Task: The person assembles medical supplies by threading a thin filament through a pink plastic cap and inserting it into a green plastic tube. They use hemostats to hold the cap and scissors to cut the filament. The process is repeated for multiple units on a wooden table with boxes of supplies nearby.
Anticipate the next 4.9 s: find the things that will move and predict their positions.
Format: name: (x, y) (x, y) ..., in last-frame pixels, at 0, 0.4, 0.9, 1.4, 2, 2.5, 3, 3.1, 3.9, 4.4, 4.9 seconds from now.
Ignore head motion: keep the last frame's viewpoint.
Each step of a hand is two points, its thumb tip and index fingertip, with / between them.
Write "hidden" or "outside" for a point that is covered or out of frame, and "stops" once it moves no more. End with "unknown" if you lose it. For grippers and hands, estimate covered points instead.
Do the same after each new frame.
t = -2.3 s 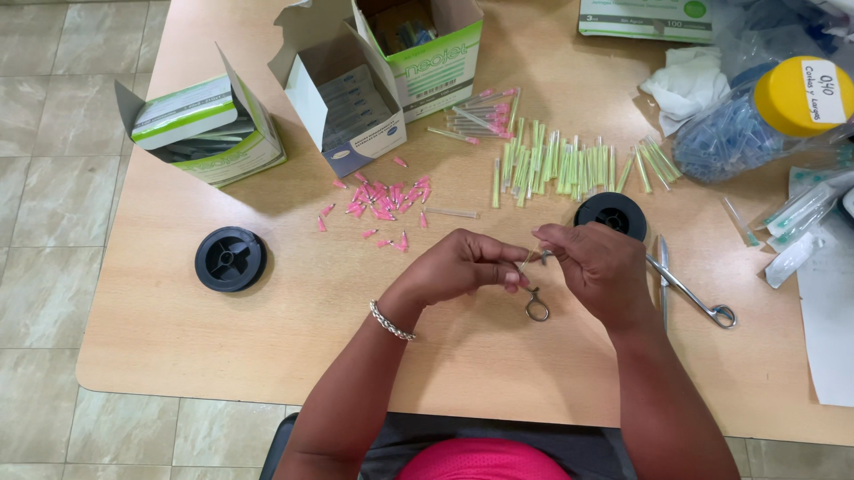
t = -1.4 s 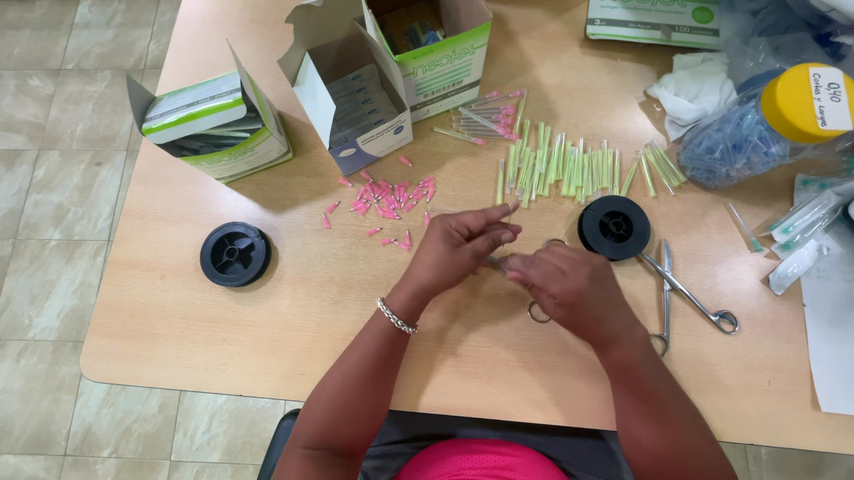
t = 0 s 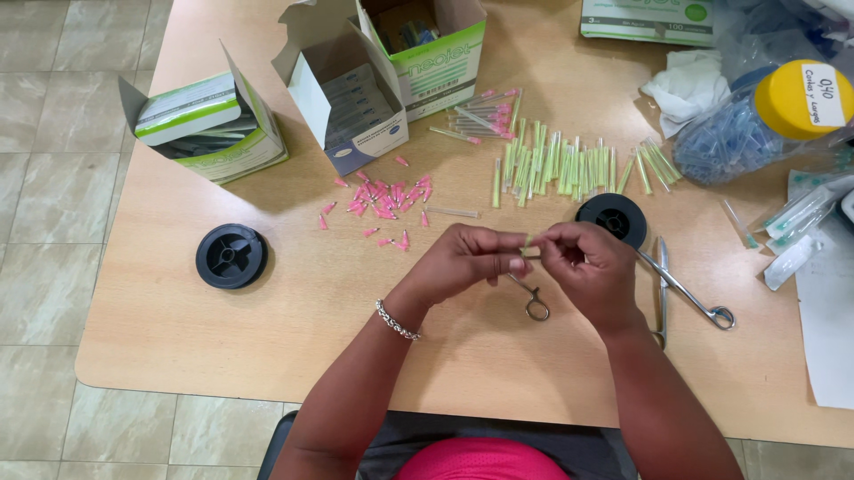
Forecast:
needle with coiled green filament: (530, 245) (527, 236) (519, 235) (528, 261) (517, 255) (523, 257) (501, 236) (501, 233) (505, 241) (510, 246) (528, 238)
left hand: (520, 267)/(530, 240) (526, 251)/(533, 227) (519, 241)/(522, 219) (530, 281)/(537, 257) (518, 266)/(522, 239) (519, 259)/(519, 231) (509, 257)/(513, 233) (513, 258)/(518, 235) (509, 253)/(509, 228) (511, 258)/(508, 235) (466, 211)/(459, 193)
right hand: (535, 238)/(542, 235) (533, 240)/(535, 241) (523, 244)/(522, 251) (526, 269)/(530, 215) (520, 257)/(520, 254) (529, 251)/(530, 246) (488, 275)/(502, 237) (498, 274)/(501, 238) (513, 254)/(506, 239) (520, 253)/(516, 248) (539, 237)/(538, 233)

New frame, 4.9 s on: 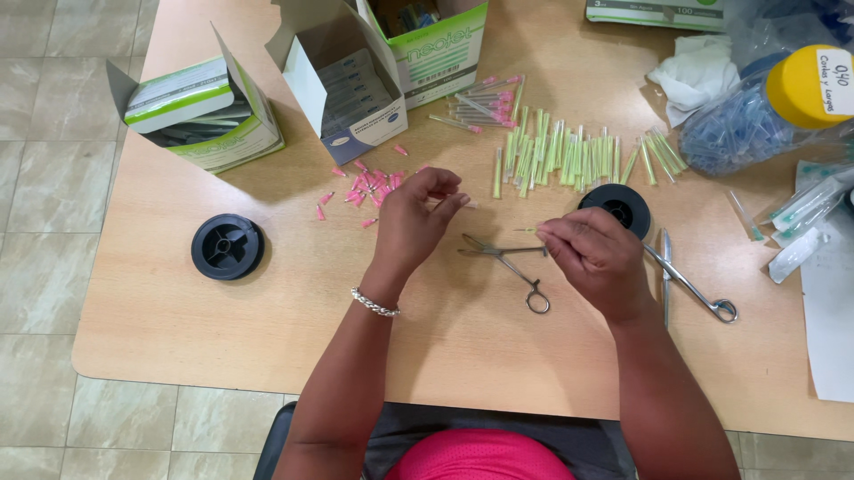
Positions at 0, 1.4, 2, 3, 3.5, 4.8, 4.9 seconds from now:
clear plastic needle tube: (462, 203) (508, 228) (512, 231) (511, 231) (519, 238) (519, 244) (518, 245)
left hand: (466, 203)/(460, 184) (509, 229)/(509, 225) (514, 233)/(514, 229) (513, 231)/(524, 223) (523, 239)/(528, 231) (517, 250)/(520, 242) (519, 252)/(523, 244)
right hand: (541, 229)/(541, 225) (543, 226)/(542, 225) (539, 230)/(538, 228) (525, 244)/(534, 210) (539, 234)/(539, 216) (529, 257)/(532, 236) (529, 256)/(532, 237)

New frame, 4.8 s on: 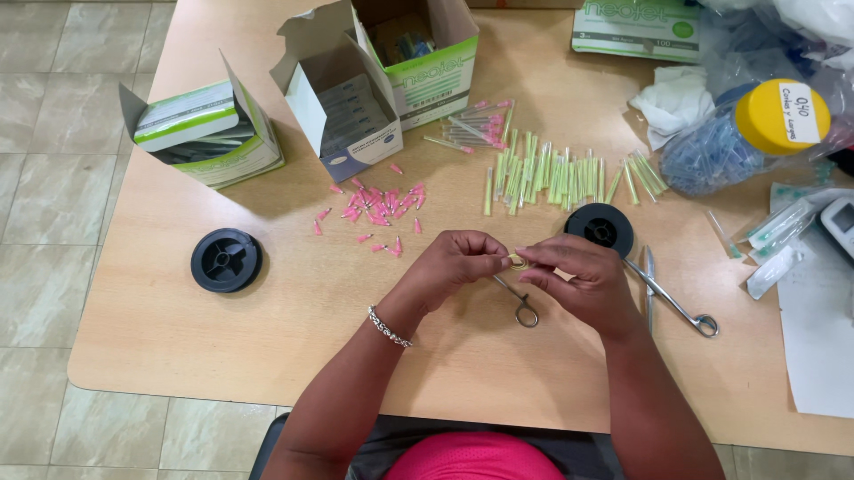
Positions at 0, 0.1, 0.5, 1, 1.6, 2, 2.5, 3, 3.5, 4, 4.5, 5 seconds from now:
clear plastic needle tube: (507, 260) (506, 261) (511, 263) (510, 264) (511, 260) (513, 259) (515, 254) (515, 247) (515, 245) (514, 243) (623, 202) (626, 187)
needle with coiled green filament: (516, 261) (516, 262) (517, 263) (515, 264) (517, 259) (518, 259) (520, 252) (519, 245) (519, 243) (515, 243) (623, 202) (626, 187)
left hand: (506, 266)/(509, 258) (509, 267)/(513, 259) (517, 269)/(520, 259) (516, 268)/(517, 260) (520, 268)/(521, 259) (516, 262)/(524, 253) (514, 258)/(523, 250) (515, 250)/(524, 238) (514, 249)/(523, 237) (512, 247)/(517, 231) (477, 224)/(482, 216) (453, 185)/(458, 177)
right hand: (518, 272)/(520, 252) (518, 271)/(520, 253) (518, 271)/(521, 256) (512, 273)/(518, 256) (525, 261)/(525, 255) (525, 258)/(526, 252) (520, 254)/(534, 244) (523, 243)/(528, 239) (526, 242)/(531, 239) (518, 246)/(521, 241) (625, 203)/(633, 204) (617, 194)/(627, 194)

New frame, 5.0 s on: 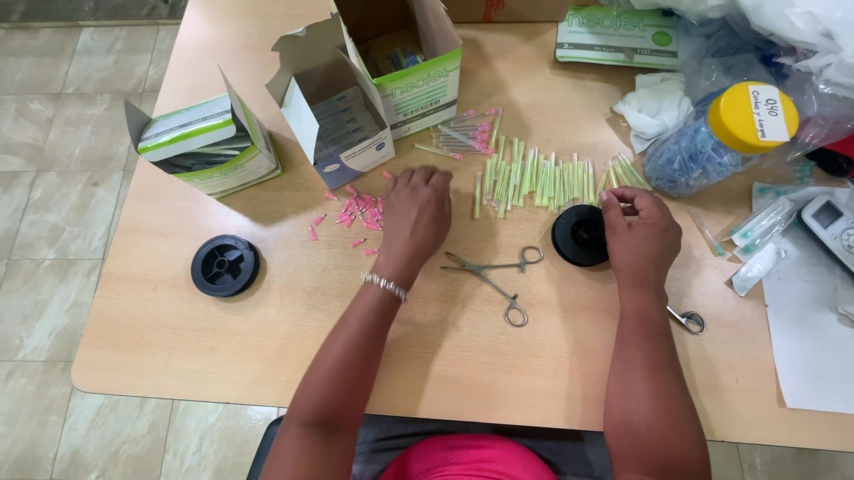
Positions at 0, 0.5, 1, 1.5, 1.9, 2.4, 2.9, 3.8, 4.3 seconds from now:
black spool of green filament: (584, 235) (584, 235) (584, 235) (584, 235) (584, 235) (584, 235) (578, 238) (532, 234) (535, 241)
needle with pink hub: (450, 155) (451, 151) (507, 252) (510, 256) (500, 250) (488, 243) stops
clear plastic needle tube: (432, 151) (440, 148) (499, 252) (501, 258) hidden hidden hidden (433, 224) (433, 224)
left hand: (444, 190)/(449, 182) (439, 176)/(442, 173) (502, 261)/(499, 267) (499, 270)/(502, 275) (432, 215)/(445, 207) (451, 227)/(452, 229) (457, 234)/(454, 224) (503, 256)/(507, 240) (496, 259)/(483, 224)
right hand: (603, 195)/(613, 195) (601, 195)/(606, 195) (511, 243)/(524, 265) (508, 249)/(532, 274) (583, 207)/(579, 220) (493, 254)/(499, 246) (559, 267)/(578, 194) (516, 271)/(557, 198) (532, 244)/(555, 234)

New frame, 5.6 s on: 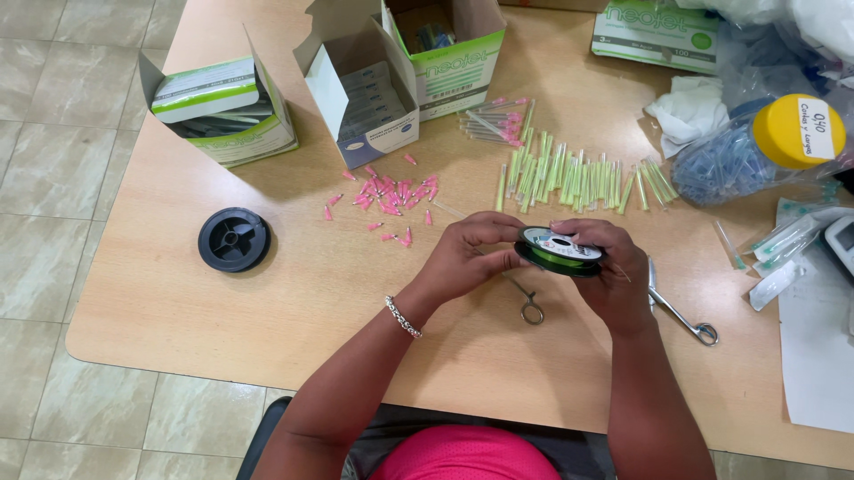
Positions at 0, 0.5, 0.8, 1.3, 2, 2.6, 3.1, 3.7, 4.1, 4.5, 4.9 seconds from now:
black spool of green filament: (560, 252) (568, 242) (605, 230) (666, 213) (681, 225) (675, 222) (652, 215) (695, 195) (630, 199) (645, 198) (662, 222)
long strand of green filament: hidden (526, 247) (523, 218) (534, 209) (399, 184) (352, 203) (343, 213) (467, 221) (541, 225) (610, 230) (640, 261)
left hand: (533, 262)/(532, 237) (521, 245)/(514, 236) (482, 203)/(484, 200) (461, 193)/(462, 203) (156, 122)/(149, 146) (50, 175)/(54, 182) (56, 211)/(57, 219) (124, 258)/(116, 247) (504, 210)/(490, 179) (606, 226)/(609, 224) (639, 257)/(638, 258)
right hand: (555, 253)/(577, 242) (555, 248)/(586, 234) (580, 244)/(612, 222) (640, 231)/(651, 212) (641, 234)/(657, 205) (645, 235)/(652, 209) (614, 231)/(639, 201) (655, 212)/(689, 198) (598, 216)/(646, 206) (621, 217)/(666, 215) (660, 234)/(695, 239)

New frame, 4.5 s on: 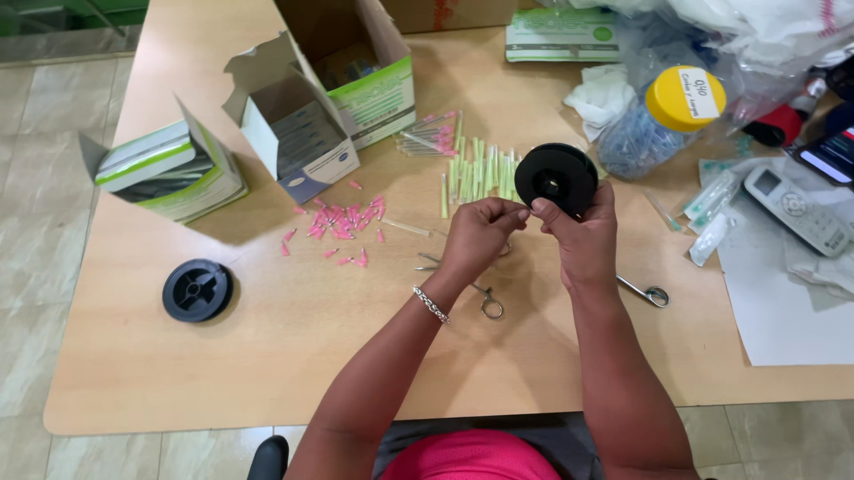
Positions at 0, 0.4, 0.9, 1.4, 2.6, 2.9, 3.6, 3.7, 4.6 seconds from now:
black spool of green filament: (555, 180) (585, 197) (552, 202) stops
steel scissors: (627, 284) (627, 284) (627, 284) (581, 271) (565, 269) (559, 257) (574, 279) (530, 277) (530, 277)
long strand of green filament: (528, 215) (566, 237) (558, 263) (555, 238) (556, 235) (555, 234) (483, 204) (459, 210) (464, 214)
left hand: (524, 212)/(527, 210) (564, 234)/(566, 235) (555, 233)/(555, 232) (550, 231)/(534, 250) (551, 233)/(555, 231) (552, 235)/(556, 233) (479, 208)/(479, 199) (457, 222)/(458, 208) (434, 227)/(433, 222)
right hand: (535, 201)/(573, 191) (582, 209)/(615, 207) (569, 213)/(607, 207) (604, 331)/(626, 294) (588, 305)/(577, 313) (578, 298)/(575, 303) (619, 322)/(618, 300) (574, 275)/(572, 261) (497, 210)/(495, 204)

